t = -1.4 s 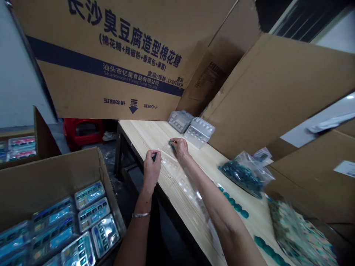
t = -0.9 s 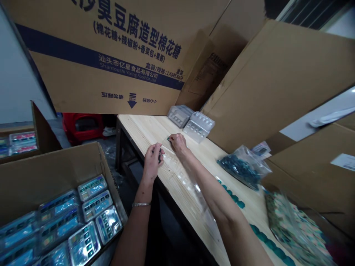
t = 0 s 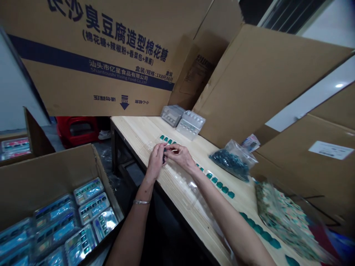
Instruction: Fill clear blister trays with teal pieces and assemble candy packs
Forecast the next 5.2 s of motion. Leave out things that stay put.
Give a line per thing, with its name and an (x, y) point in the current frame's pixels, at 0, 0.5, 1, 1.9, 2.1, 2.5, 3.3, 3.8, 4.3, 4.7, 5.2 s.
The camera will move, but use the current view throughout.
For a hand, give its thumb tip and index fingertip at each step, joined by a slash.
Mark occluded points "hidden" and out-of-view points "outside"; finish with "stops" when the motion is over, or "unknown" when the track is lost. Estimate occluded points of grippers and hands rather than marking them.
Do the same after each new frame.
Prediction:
small teal piece: hidden (176, 150) (183, 153) (186, 155) (184, 154) (183, 156) (178, 153) (171, 150) (151, 144) stops
handful of teal pieces: (164, 156) (165, 154) (172, 156) (173, 157) (176, 158) (176, 160) (169, 156) (161, 153) hidden hidden hidden
left hand: (165, 145)/(168, 144) (173, 148)/(174, 148) (182, 153)/(180, 151) (181, 155)/(181, 155) (183, 157)/(182, 155) (181, 158)/(182, 156) (176, 153)/(178, 150) (168, 150)/(168, 148) (143, 149)/(144, 149) stops
right hand: (166, 152)/(165, 149) (179, 150)/(177, 146) (185, 153)/(183, 149) (188, 154)/(184, 150) (188, 155)/(183, 151) (186, 157)/(181, 154) (180, 157)/(177, 150) (173, 149)/(171, 147) (152, 145)/(150, 144) (150, 142)/(148, 142) (151, 144)/(147, 147)

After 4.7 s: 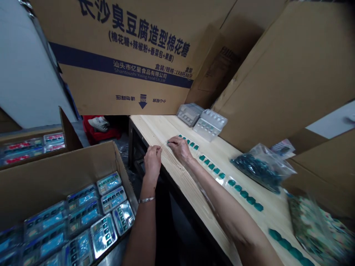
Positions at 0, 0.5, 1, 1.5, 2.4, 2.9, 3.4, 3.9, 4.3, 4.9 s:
small teal piece: hidden hidden hidden (177, 149) (186, 149) (182, 145) (172, 148) (172, 149) hidden hidden
handful of teal pieces: hidden hidden (161, 153) (175, 157) (175, 153) hidden hidden hidden (174, 160) hidden
left hand: (161, 149)/(162, 149) (161, 149)/(162, 149) (155, 142)/(166, 141) (172, 143)/(180, 141) (181, 149)/(182, 147) (167, 147)/(167, 145) (161, 150)/(162, 147) (161, 144)/(163, 144) (168, 143)/(181, 145) (186, 150)/(187, 149)
right hand: (169, 143)/(167, 143) (170, 145)/(165, 147) (171, 146)/(169, 145) (179, 149)/(177, 145) (187, 149)/(184, 145) (182, 145)/(182, 143) (174, 146)/(171, 147) (173, 147)/(171, 145) (175, 156)/(172, 154) (190, 152)/(187, 148)

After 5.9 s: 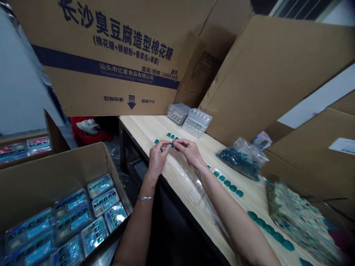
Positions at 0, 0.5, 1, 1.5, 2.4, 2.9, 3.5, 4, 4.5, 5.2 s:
small teal piece: (172, 145) (165, 147) stops
small teal piece: hidden hidden hidden (157, 150) (178, 145) (177, 147) (168, 149) (167, 150) hidden hidden
handful of teal pieces: hidden hidden hidden (158, 154) (167, 150) hidden hidden hidden (164, 150) (171, 150)
left hand: (169, 145)/(170, 143) (153, 149)/(153, 145) (152, 143)/(154, 142) (152, 141)/(158, 140) (176, 147)/(177, 144) (176, 147)/(178, 144) (159, 148)/(160, 147) (157, 142)/(158, 143) (157, 139)/(165, 139) (170, 144)/(169, 137)
right hand: (175, 142)/(173, 141) (166, 145)/(164, 145) (164, 148)/(161, 148) (159, 157)/(156, 153) (181, 146)/(178, 143) (180, 147)/(177, 144) (170, 148)/(167, 148) (168, 151)/(165, 150) (166, 151)/(164, 147) (174, 151)/(175, 146)

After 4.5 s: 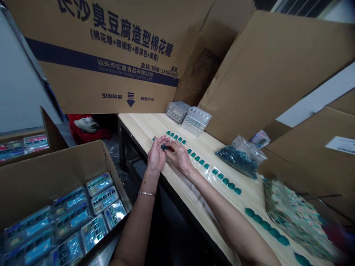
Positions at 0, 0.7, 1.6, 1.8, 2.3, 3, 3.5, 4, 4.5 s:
small teal piece: hidden hidden (185, 148) (186, 147) (182, 147) (175, 147) (171, 150) hidden hidden
left hand: (157, 137)/(165, 137) (170, 142)/(169, 136) (180, 149)/(181, 150) (178, 146)/(179, 147) (180, 149)/(180, 147) (165, 149)/(165, 149) (163, 146)/(162, 147) (160, 138)/(171, 139) (165, 139)/(177, 138)
right hand: (166, 149)/(164, 145) (174, 149)/(175, 144) (186, 150)/(186, 142) (188, 149)/(188, 143) (186, 149)/(184, 144) (176, 147)/(174, 145) (171, 150)/(169, 151) (172, 153)/(173, 152) (184, 145)/(182, 147)

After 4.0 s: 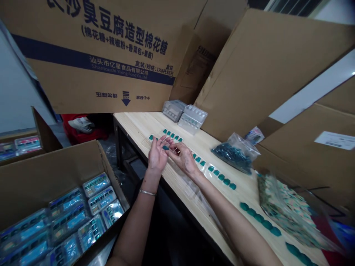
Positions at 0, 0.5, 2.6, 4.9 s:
small teal piece: (166, 148) (172, 149) (266, 229) hidden
left hand: (155, 137)/(166, 137) (160, 137)/(172, 136) (272, 232)/(273, 216) unknown
right hand: (168, 151)/(169, 150) (179, 142)/(177, 145) unknown

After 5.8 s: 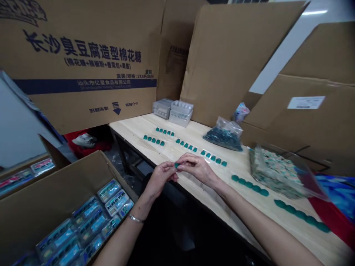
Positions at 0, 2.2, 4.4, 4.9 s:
small teal piece: (177, 166) (172, 155) hidden hidden
left hand: (177, 166)/(177, 166) (166, 145)/(164, 147) (238, 133)/(236, 130) (237, 124)/(234, 121)
right hand: (180, 165)/(177, 162) (271, 228)/(260, 225) unknown

